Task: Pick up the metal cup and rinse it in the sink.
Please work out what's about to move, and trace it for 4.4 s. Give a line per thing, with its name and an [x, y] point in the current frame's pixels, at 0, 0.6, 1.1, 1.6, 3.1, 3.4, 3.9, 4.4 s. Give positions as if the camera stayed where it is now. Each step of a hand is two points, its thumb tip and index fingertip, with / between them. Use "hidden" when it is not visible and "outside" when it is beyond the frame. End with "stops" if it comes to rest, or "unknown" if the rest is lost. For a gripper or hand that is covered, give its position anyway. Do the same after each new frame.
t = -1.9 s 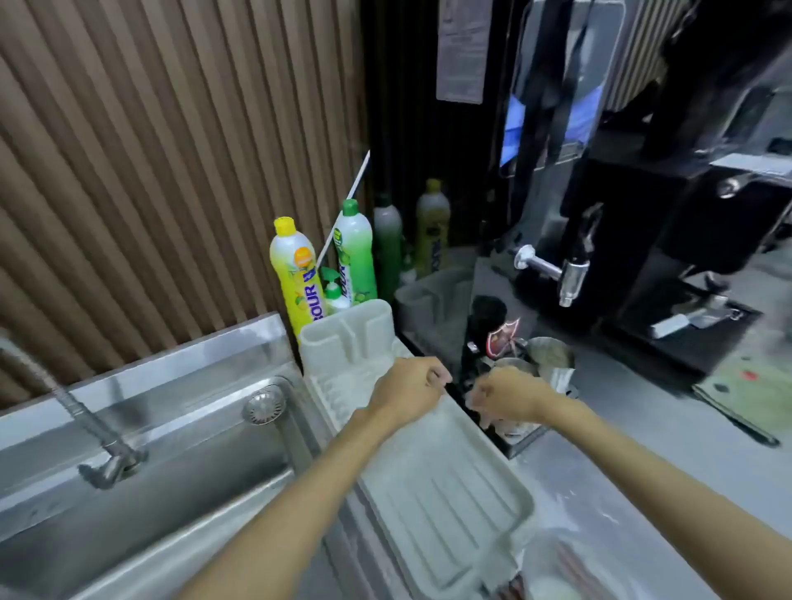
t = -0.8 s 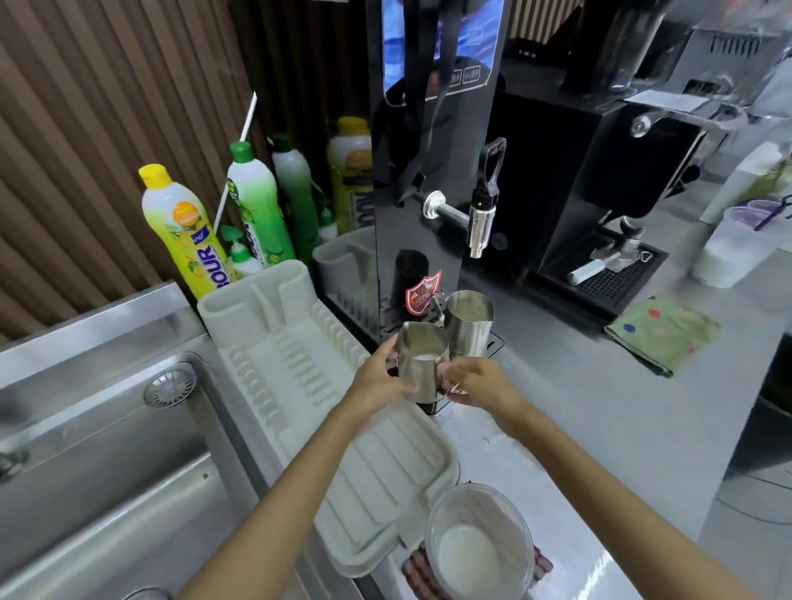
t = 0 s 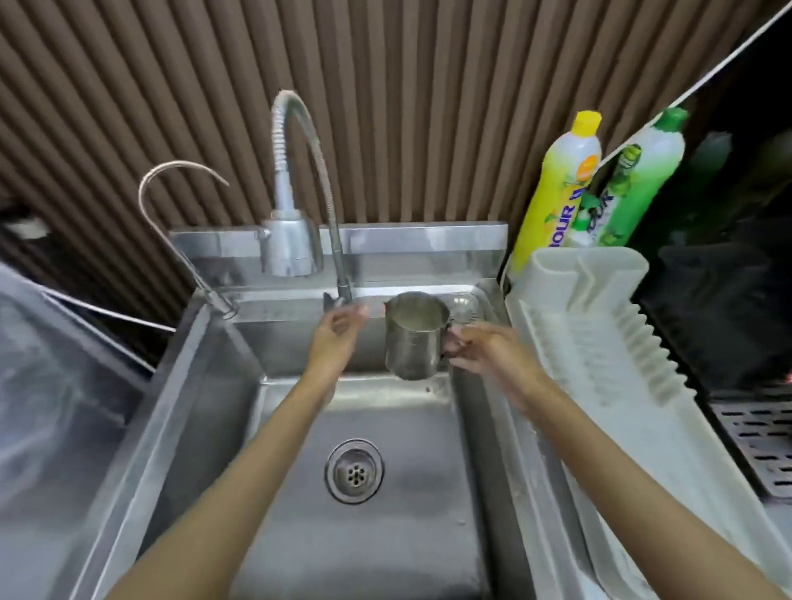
stainless steel cup with handle: [415, 334] [371, 333] [341, 330] [327, 339] [294, 367] [311, 321] [330, 352] [318, 368]
metal faucet lever: [329, 303] [309, 300] [303, 307] stops
left hand: [367, 307]/[363, 309] [312, 306]/[324, 324] [328, 372]/[330, 312] [355, 375]/[332, 339] [328, 353]/[274, 316] [354, 351]/[316, 311] [351, 351]/[331, 332] [344, 354]/[311, 330]
right hand: [451, 330]/[449, 335] [411, 342]/[407, 349] [381, 343]/[378, 350] [367, 339]/[366, 340] [343, 342]/[338, 355] [357, 318]/[359, 325] [351, 319]/[365, 332] [354, 324]/[361, 339]

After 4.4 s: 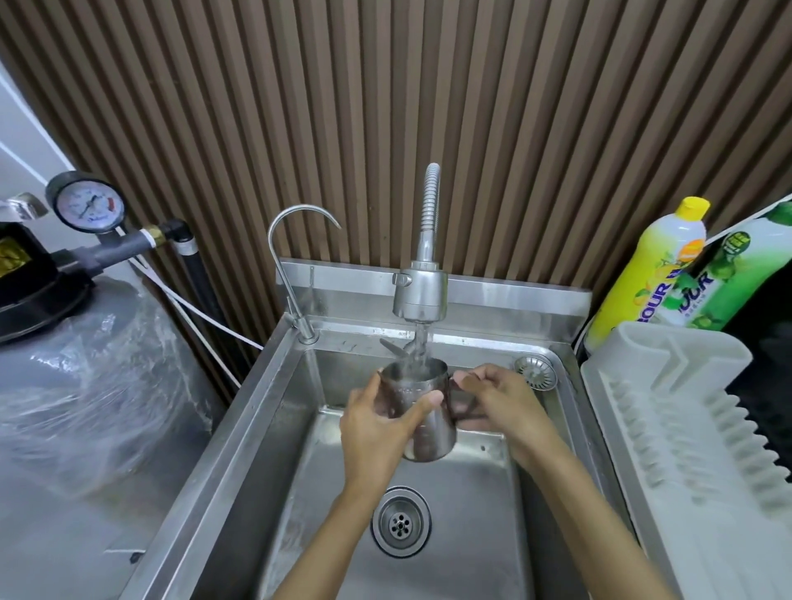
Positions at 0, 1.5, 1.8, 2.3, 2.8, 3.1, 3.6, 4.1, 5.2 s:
stainless steel cup with handle: [421, 407] [406, 364] [411, 415] [422, 350] [425, 344] [418, 354] [431, 383] [433, 390] [442, 397]
left hand: [446, 398]/[407, 370] [436, 400]/[389, 341] [421, 403]/[405, 388] [374, 348]/[390, 356] [391, 356]/[397, 365] [427, 405]/[386, 339] [446, 408]/[421, 369] [452, 384]/[417, 359] [451, 381]/[428, 378]
right hand: [450, 371]/[456, 386] [440, 376]/[447, 389] [440, 393]/[450, 405] [447, 372]/[468, 381] [446, 371]/[455, 381] [453, 358]/[465, 369] [454, 361]/[471, 374] [464, 355]/[476, 370] [464, 351]/[472, 370]

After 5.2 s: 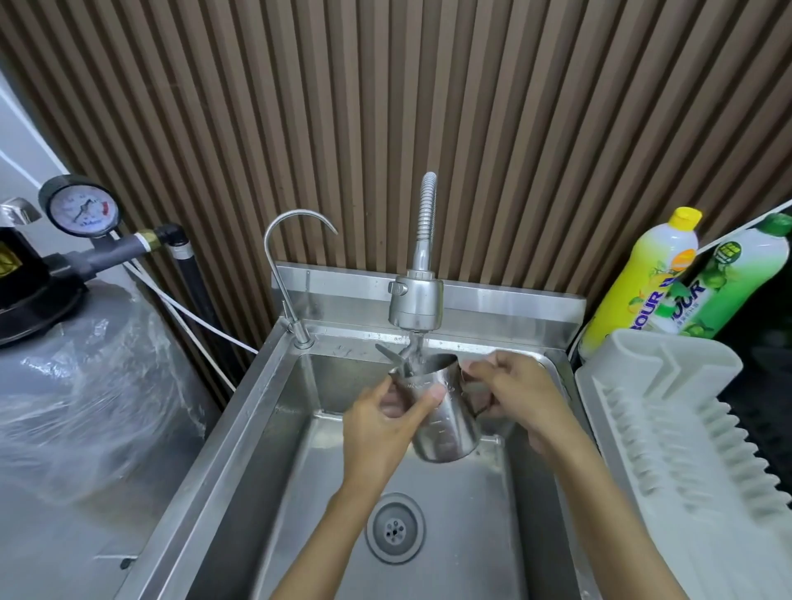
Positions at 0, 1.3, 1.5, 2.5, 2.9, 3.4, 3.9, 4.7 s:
stainless steel cup with handle: [437, 406] [433, 384] [404, 347] [435, 381] [404, 404] [403, 364] [415, 352] [416, 348]
left hand: [447, 389]/[424, 386] [445, 385]/[422, 371] [428, 381]/[397, 318] [448, 392]/[432, 364] [445, 383]/[394, 358] [445, 388]/[388, 320] [444, 387]/[411, 328] [447, 374]/[407, 310]
right hand: [460, 360]/[468, 378] [456, 348]/[465, 364] [433, 360]/[439, 372] [459, 352]/[468, 369] [440, 382]/[429, 390] [436, 375]/[441, 384] [454, 355]/[461, 368] [452, 353]/[462, 370]

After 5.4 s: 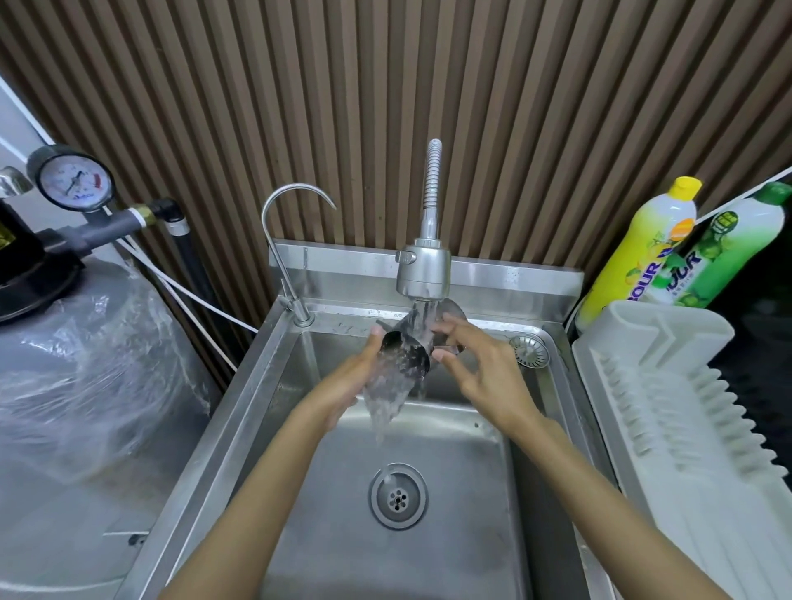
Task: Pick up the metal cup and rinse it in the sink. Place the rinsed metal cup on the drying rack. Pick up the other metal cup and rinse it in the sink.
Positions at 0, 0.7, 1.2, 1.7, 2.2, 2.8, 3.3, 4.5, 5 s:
stainless steel cup with handle: [421, 336] [416, 329] [429, 359] [443, 383] [485, 377] [731, 386] [709, 412] [701, 411] [701, 411]
left hand: [381, 325]/[387, 341] [397, 342]/[388, 324] [440, 368]/[418, 337] [386, 343]/[420, 366] [506, 379]/[481, 362] [749, 419]/[713, 361] [733, 430]/[700, 363] outside outside
right hand: [436, 348]/[435, 345] [444, 332]/[448, 339] [453, 333]/[469, 346] [466, 366]/[487, 375] [496, 383]/[532, 333] [740, 404]/[774, 356] [732, 430]/[749, 390] outside outside

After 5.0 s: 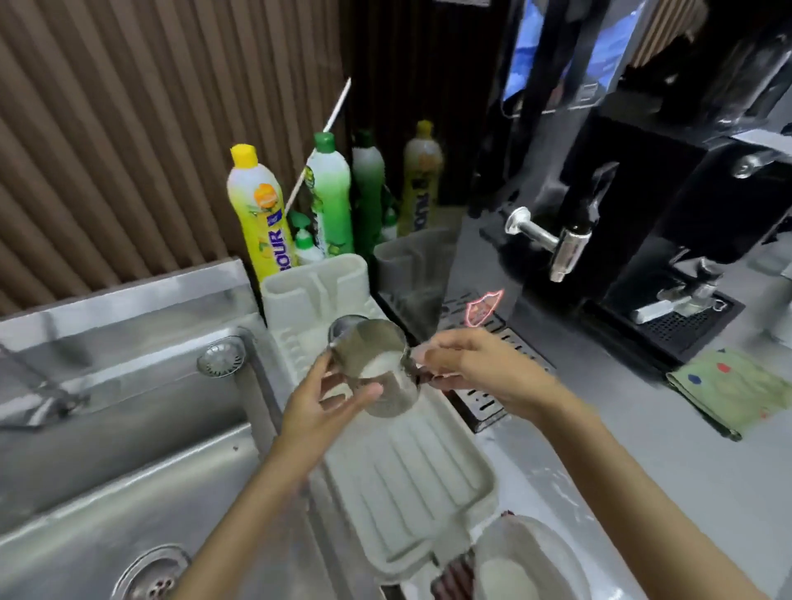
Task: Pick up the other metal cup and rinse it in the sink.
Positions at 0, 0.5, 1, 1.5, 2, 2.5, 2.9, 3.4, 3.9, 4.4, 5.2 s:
stainless steel cup with handle: [376, 366] outside outside outside outside [5, 494] outside outside outside outside outside
left hand: [388, 388]/[361, 345] outside outside outside outside outside outside outside outside outside outside
right hand: [414, 353]/[413, 368] [4, 459]/outside outside outside outside [1, 440]/[16, 451] outside outside outside outside outside

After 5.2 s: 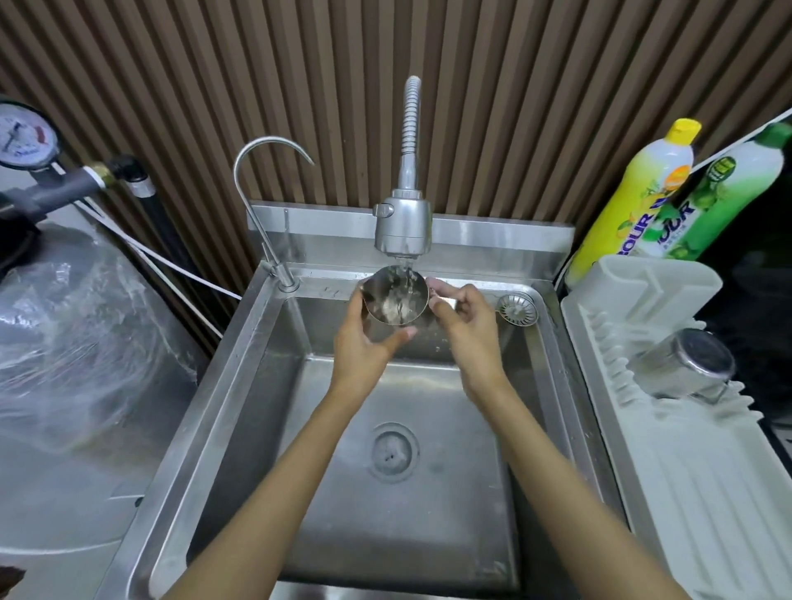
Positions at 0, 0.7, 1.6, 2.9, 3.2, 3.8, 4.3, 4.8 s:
stainless steel cup with handle: [396, 298] [392, 300] [429, 317] [399, 278] [395, 332] [395, 325] [399, 294] [411, 287]
left hand: [421, 334]/[386, 288] [424, 317]/[377, 266] [431, 313]/[413, 308] [431, 306]/[401, 266] [415, 298]/[375, 299] [436, 315]/[380, 286] [427, 321]/[385, 259] [414, 304]/[400, 283]
right hand: [429, 301]/[438, 307] [430, 299]/[438, 311] [446, 275]/[459, 287] [438, 271]/[448, 284] [427, 298]/[436, 316] [432, 311]/[429, 322] [427, 313]/[435, 324] [449, 286]/[456, 295]

